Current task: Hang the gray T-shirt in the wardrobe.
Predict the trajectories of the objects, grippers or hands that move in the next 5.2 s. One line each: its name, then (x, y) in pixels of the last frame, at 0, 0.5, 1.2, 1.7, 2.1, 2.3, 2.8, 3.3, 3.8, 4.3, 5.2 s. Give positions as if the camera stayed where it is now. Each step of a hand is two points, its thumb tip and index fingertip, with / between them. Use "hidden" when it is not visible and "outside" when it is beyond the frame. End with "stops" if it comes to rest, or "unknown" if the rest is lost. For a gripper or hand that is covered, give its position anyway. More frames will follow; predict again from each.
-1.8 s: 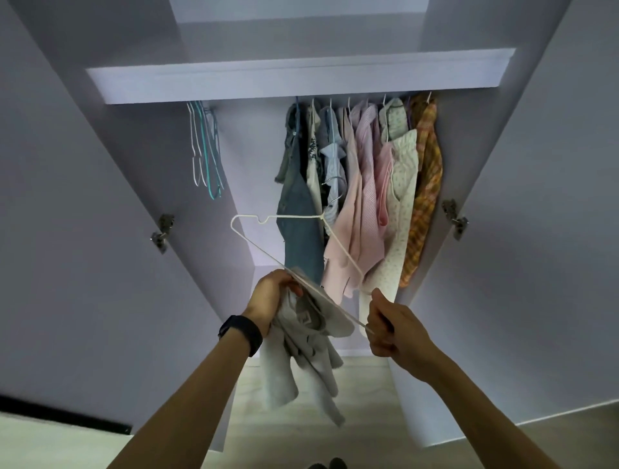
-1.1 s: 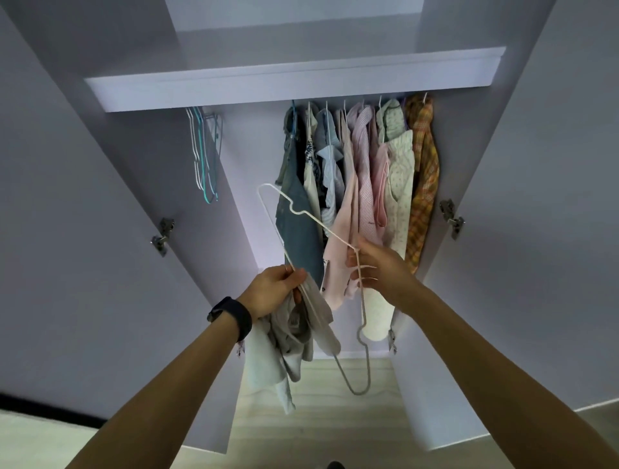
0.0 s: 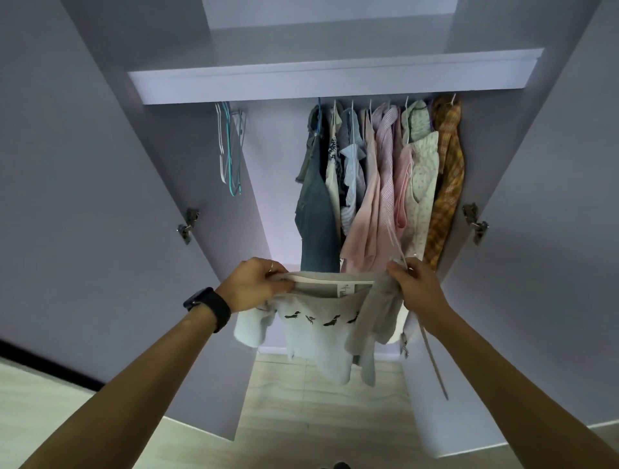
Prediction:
gray T-shirt with dog print: (321, 324) (308, 314) (325, 293) (319, 282) (325, 282) (326, 274) (304, 277) (329, 282) (322, 288) (300, 286) (298, 295)
white hanger: (411, 290) (406, 310) (403, 150) (397, 166) (381, 181) (354, 213) (346, 214) (355, 212) (337, 192) (305, 199) (302, 231)
left hand: (293, 282)/(289, 287) (320, 243)/(297, 262) (324, 212)/(304, 234) (320, 192)/(301, 213) (326, 189)/(325, 207) (312, 168)/(315, 183) (262, 158)/(273, 168) (277, 179)/(272, 196) (294, 197)/(297, 207) (307, 180)/(304, 188) (305, 217)/(303, 229)
right hand: (389, 260)/(387, 268) (399, 269)/(393, 288) (437, 182)/(442, 208) (430, 195)/(439, 213) (415, 200)/(418, 216) (397, 223)/(397, 239) (380, 221)/(384, 241) (370, 189)/(383, 220) (345, 162)/(348, 181) (362, 212)/(365, 231) (367, 251)/(364, 234)

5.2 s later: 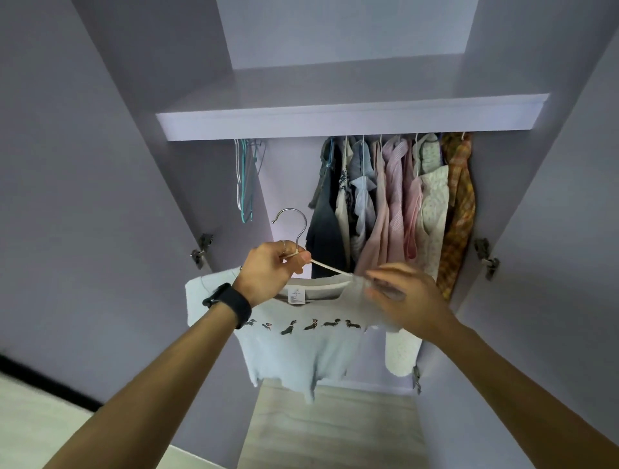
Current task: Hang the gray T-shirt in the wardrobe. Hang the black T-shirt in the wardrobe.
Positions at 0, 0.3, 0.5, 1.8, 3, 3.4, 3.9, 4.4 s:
gray T-shirt with dog print: (295, 334) (276, 315) (255, 304) (272, 226) (293, 198) stops
white hanger: (305, 266) (290, 255) (277, 243) (288, 167) hidden hidden hidden hidden
left hand: (308, 252)/(306, 263) (290, 241)/(286, 255) (277, 229)/(277, 236) (247, 147)/(237, 118) (366, 332)/(390, 305) outside outside outside
right hand: (370, 287)/(367, 269) (343, 271)/(339, 265) (320, 266)/(320, 266) (293, 173)/(295, 180) (401, 387)/(412, 366) outside outside outside

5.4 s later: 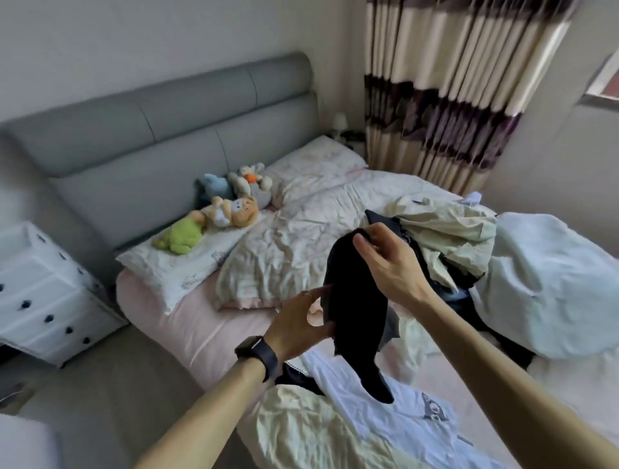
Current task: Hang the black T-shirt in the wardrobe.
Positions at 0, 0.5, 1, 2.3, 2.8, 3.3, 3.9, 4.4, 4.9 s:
black T-shirt: (356, 305) (284, 306) outside hidden hidden hidden hidden hidden hidden
left hand: (345, 324)/(335, 286) (240, 298)/(237, 298) outside/(22, 454) unknown
right hand: (355, 237)/(360, 249) (313, 235)/(316, 244) (175, 370)/(192, 386) unknown

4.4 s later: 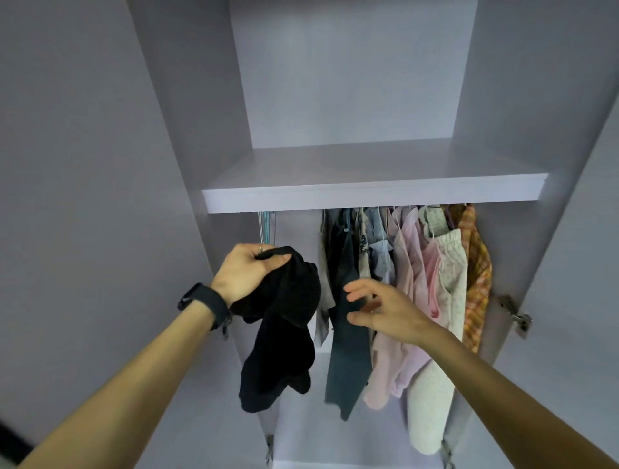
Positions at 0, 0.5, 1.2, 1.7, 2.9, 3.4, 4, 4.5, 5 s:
black T-shirt: (280, 324) (301, 335) (335, 330) (312, 340) (303, 366) (300, 352) (273, 364) (228, 339) (228, 337)
left hand: (288, 255)/(291, 257) (258, 274)/(256, 275) (313, 257)/(306, 267) (269, 275)/(271, 256) (263, 312)/(265, 303) (296, 307)/(289, 293) (261, 293)/(255, 284) (211, 282)/(206, 274) (216, 280)/(206, 266)
right hand: (348, 318)/(343, 292) (329, 246)/(331, 255) (336, 304)/(336, 291) (362, 287)/(345, 270) (349, 288)/(349, 282) (309, 300)/(305, 292) (294, 295)/(287, 287) (283, 274)/(288, 268) (270, 261)/(269, 263)

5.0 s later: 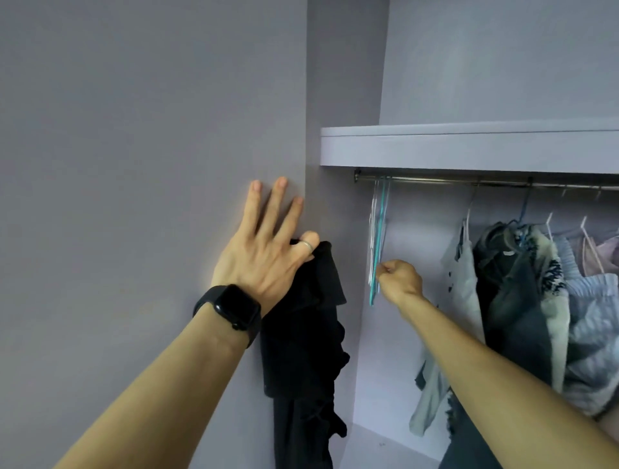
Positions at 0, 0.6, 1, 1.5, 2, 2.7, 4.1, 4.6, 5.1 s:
black T-shirt: (305, 353) (301, 355) (411, 430) hidden outside outside outside outside outside
light blue hanger: (383, 247) (428, 242) (560, 321) outside hidden outside outside outside outside
left hand: (310, 248)/(301, 228) (314, 265)/(311, 254) (428, 331)/(406, 336) outside outside (552, 400)/(555, 384) (434, 328)/(439, 331) (605, 243)/(608, 262) outside
right hand: (380, 269)/(376, 274) (452, 260)/(444, 279) outside unknown

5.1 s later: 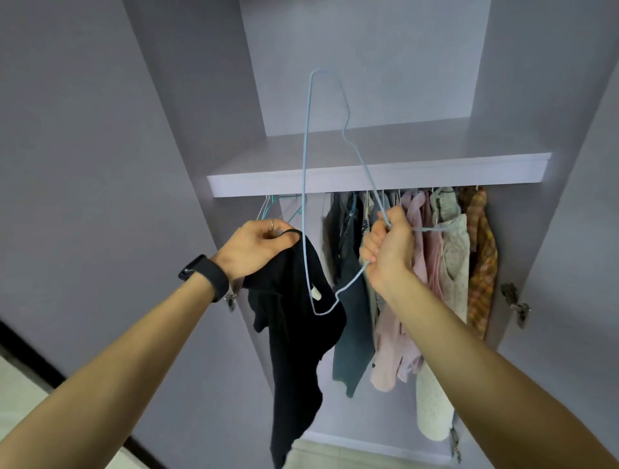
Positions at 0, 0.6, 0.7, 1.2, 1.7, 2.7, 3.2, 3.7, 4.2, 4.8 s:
black T-shirt: (295, 324) (314, 320) (321, 323) (321, 344) (320, 359) (326, 336) (322, 357) (357, 355) (296, 315) (285, 271)
light blue hanger: (343, 203) (340, 260) (333, 266) (334, 254) (307, 270) (311, 271) (323, 289) (330, 286) (295, 253) (289, 219)
left hand: (297, 234)/(297, 244) (263, 235)/(264, 241) (275, 240)/(274, 248) (306, 254)/(307, 266) (312, 244)/(297, 257) (311, 249)/(308, 263) (329, 262)/(325, 261) (265, 274)/(262, 237) (255, 216)/(247, 183) (255, 214)/(248, 191)
right hand: (378, 217)/(385, 230) (345, 242)/(368, 254) (332, 243)/(355, 255) (343, 222)/(344, 237) (358, 252)/(370, 277) (360, 269)/(355, 249) (368, 299)/(366, 289) (350, 306)/(353, 309) (295, 271)/(299, 270) (292, 224)/(292, 231)

